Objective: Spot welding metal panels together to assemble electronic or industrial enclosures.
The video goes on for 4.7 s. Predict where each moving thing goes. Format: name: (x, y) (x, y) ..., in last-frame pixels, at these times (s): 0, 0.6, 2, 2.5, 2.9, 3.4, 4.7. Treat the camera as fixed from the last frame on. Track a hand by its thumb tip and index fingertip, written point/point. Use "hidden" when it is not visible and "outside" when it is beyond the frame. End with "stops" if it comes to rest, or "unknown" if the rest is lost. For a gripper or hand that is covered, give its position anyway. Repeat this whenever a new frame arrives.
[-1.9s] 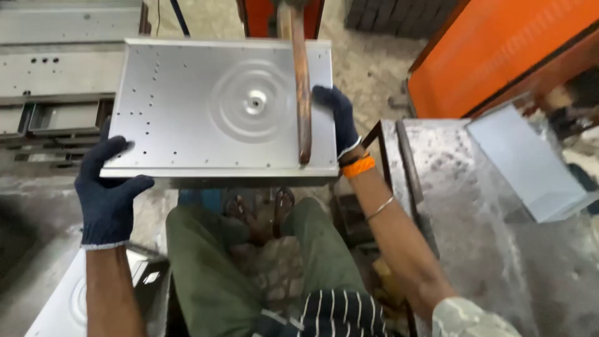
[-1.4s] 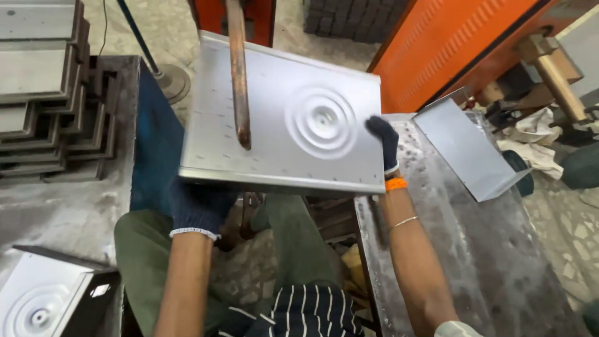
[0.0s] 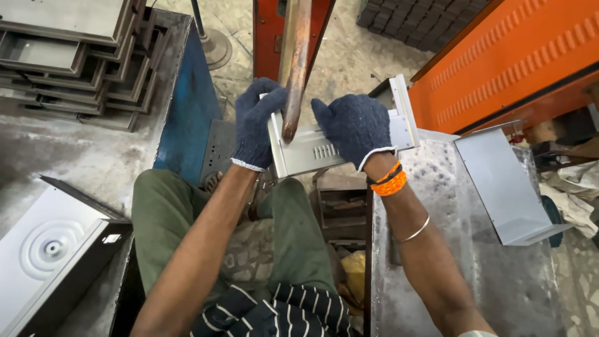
steel enclosure with vent slots and embossed rings: (337, 140) (341, 144) (344, 143) (340, 177) (284, 197) (286, 194) (222, 113)
left hand: (279, 95)/(284, 100) (282, 89)/(285, 101) (282, 83)/(288, 89) (268, 108)/(276, 116) (151, 147)/(181, 146) (206, 163)/(203, 199) (279, 96)/(260, 105)
right hand: (314, 104)/(338, 128) (316, 107)/(341, 131) (319, 101)/(342, 125) (312, 138)/(335, 163) (375, 175)/(371, 211) (387, 200)/(384, 182) (301, 105)/(306, 94)

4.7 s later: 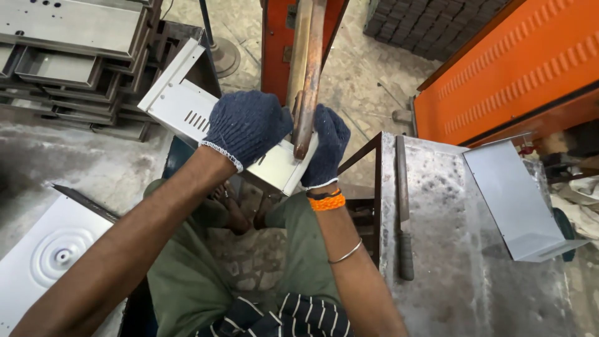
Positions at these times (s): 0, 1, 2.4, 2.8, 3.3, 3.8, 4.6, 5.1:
steel enclosure with vent slots and embossed rings: (229, 131) (246, 116) (233, 114) (233, 126) (224, 202) (277, 325) outside outside
left hand: (287, 115)/(268, 123) (300, 100)/(276, 110) (296, 101)/(275, 111) (294, 108)/(278, 117) (293, 156)/(277, 165) (325, 210)/(296, 232) (473, 329)/(468, 308) (431, 302)/(422, 294)
right hand: (309, 122)/(314, 111) (313, 107)/(321, 93) (325, 101)/(316, 105) (310, 123)/(315, 114) (326, 150)/(321, 163) (389, 185)/(347, 205) (560, 299)/(549, 299) (466, 268)/(472, 278)

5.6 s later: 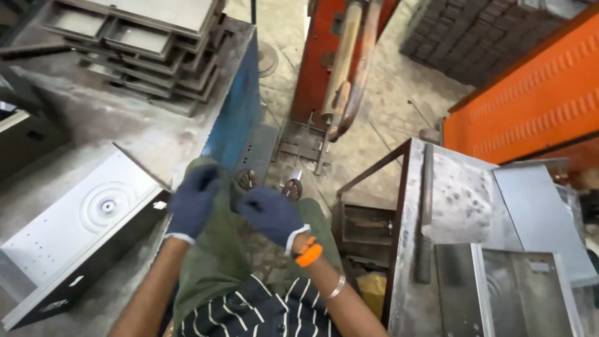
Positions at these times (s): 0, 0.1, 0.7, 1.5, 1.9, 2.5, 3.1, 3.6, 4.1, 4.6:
bent steel panel with embossed rings: (84, 234) (76, 241) (87, 260) (248, 86) (485, 117) (388, 120) (335, 116) (332, 108) (330, 100) (320, 106)
narrow flanged steel panel with holes: (136, 7) (136, 7) (136, 7) (136, 7) (136, 7) (136, 7) (136, 7) outside (88, 33) (159, 125)
left hand: (215, 181)/(213, 169) (169, 203)/(149, 193) (59, 215)/(60, 234) (188, 126)/(148, 104) (399, 200)/(395, 184) (340, 183)/(341, 175) (280, 171)/(282, 158) (115, 60)/(88, 11) (109, 59)/(98, 62) (131, 105)/(151, 108)
right hand: (241, 208)/(244, 204) (209, 220)/(212, 215) (174, 221)/(143, 189) (254, 185)/(321, 160) (511, 201)/(473, 139) (376, 184)/(383, 170) (304, 205)/(311, 184) unknown

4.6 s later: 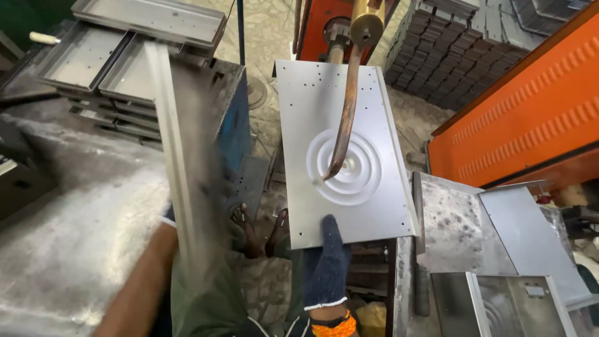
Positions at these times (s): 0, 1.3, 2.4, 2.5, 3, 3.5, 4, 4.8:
bent steel panel with embossed rings: (343, 153) (335, 155) (339, 141) (339, 143) (338, 142) (334, 141) (369, 134) (386, 107)
narrow flanged steel panel with holes: (187, 159) (274, 173) (298, 153) (299, 156) (310, 167) (327, 159) (337, 136) (349, 108)
left hand: (155, 136)/(171, 138) (252, 162)/(279, 177) (272, 160)/(288, 156) (283, 180)/(282, 168) (305, 196)/(274, 162) (301, 194)/(278, 152) (320, 176)/(306, 136) (335, 133)/(334, 114)
right hand: (329, 219)/(316, 204) (330, 250)/(338, 222) (342, 220)/(346, 207) (343, 220)/(345, 207) (339, 215)/(347, 200) (374, 227)/(368, 210) (426, 184)/(410, 172) (443, 201)/(426, 191)

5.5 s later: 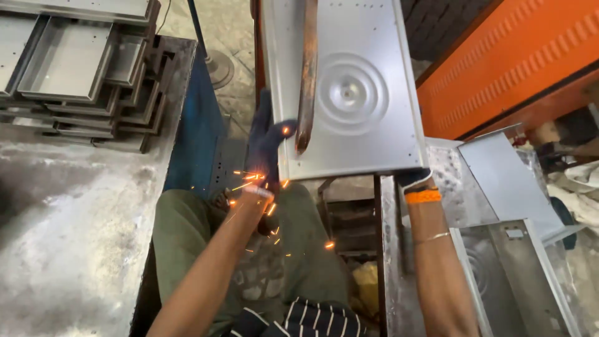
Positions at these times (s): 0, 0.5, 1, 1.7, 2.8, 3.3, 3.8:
bent steel panel with embossed rings: (342, 75) (284, 104) (254, 110) (360, 127) (375, 119) (381, 117) (380, 116)
narrow flanged steel panel with holes: (272, 80) (228, 146) (234, 182) (352, 199) (372, 187) (380, 186) (383, 184)
left hand: (289, 123)/(268, 86) (288, 183)/(242, 161) (162, 148)/(117, 145) (266, 142)/(256, 110) (269, 136)/(265, 112) (319, 193)/(274, 116) (313, 190)/(273, 122)
right hand: (416, 109)/(398, 104) (411, 136)/(392, 124) (349, 153)/(342, 138) (453, 165)/(446, 159) (469, 140)/(461, 136) (475, 139)/(468, 132) (483, 135)/(473, 126)

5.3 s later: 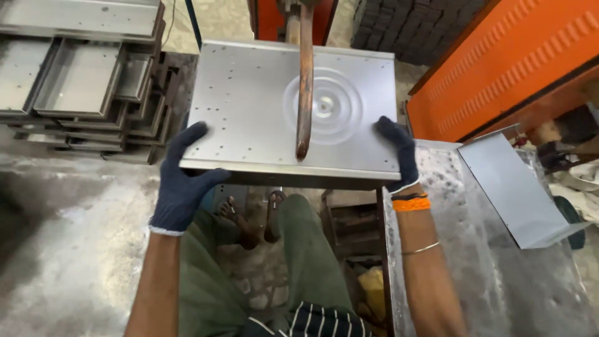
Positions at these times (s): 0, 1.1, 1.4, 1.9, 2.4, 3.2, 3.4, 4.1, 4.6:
bent steel panel with embossed rings: (293, 110) (234, 95) (225, 95) (227, 100) (303, 110) (324, 145) (320, 146) (330, 154) (352, 148)
narrow flanged steel panel with holes: (290, 175) (227, 165) (219, 164) (222, 164) (290, 176) (272, 178) (269, 177) (277, 156) (291, 150)
left hand: (230, 174)/(204, 127) (161, 165)/(139, 135) (154, 164)/(127, 134) (155, 165)/(133, 140) (181, 150)/(197, 121) (252, 129)/(245, 126) (254, 126)/(248, 121) (290, 105)/(290, 106) (290, 101)/(296, 98)
right hand: (386, 135)/(383, 120) (329, 108)/(317, 106) (323, 108)/(311, 105) (325, 146)/(324, 109) (397, 127)/(381, 114) (356, 167)/(338, 164) (349, 168)/(328, 164) (356, 109)/(358, 112) (322, 115)/(346, 135)

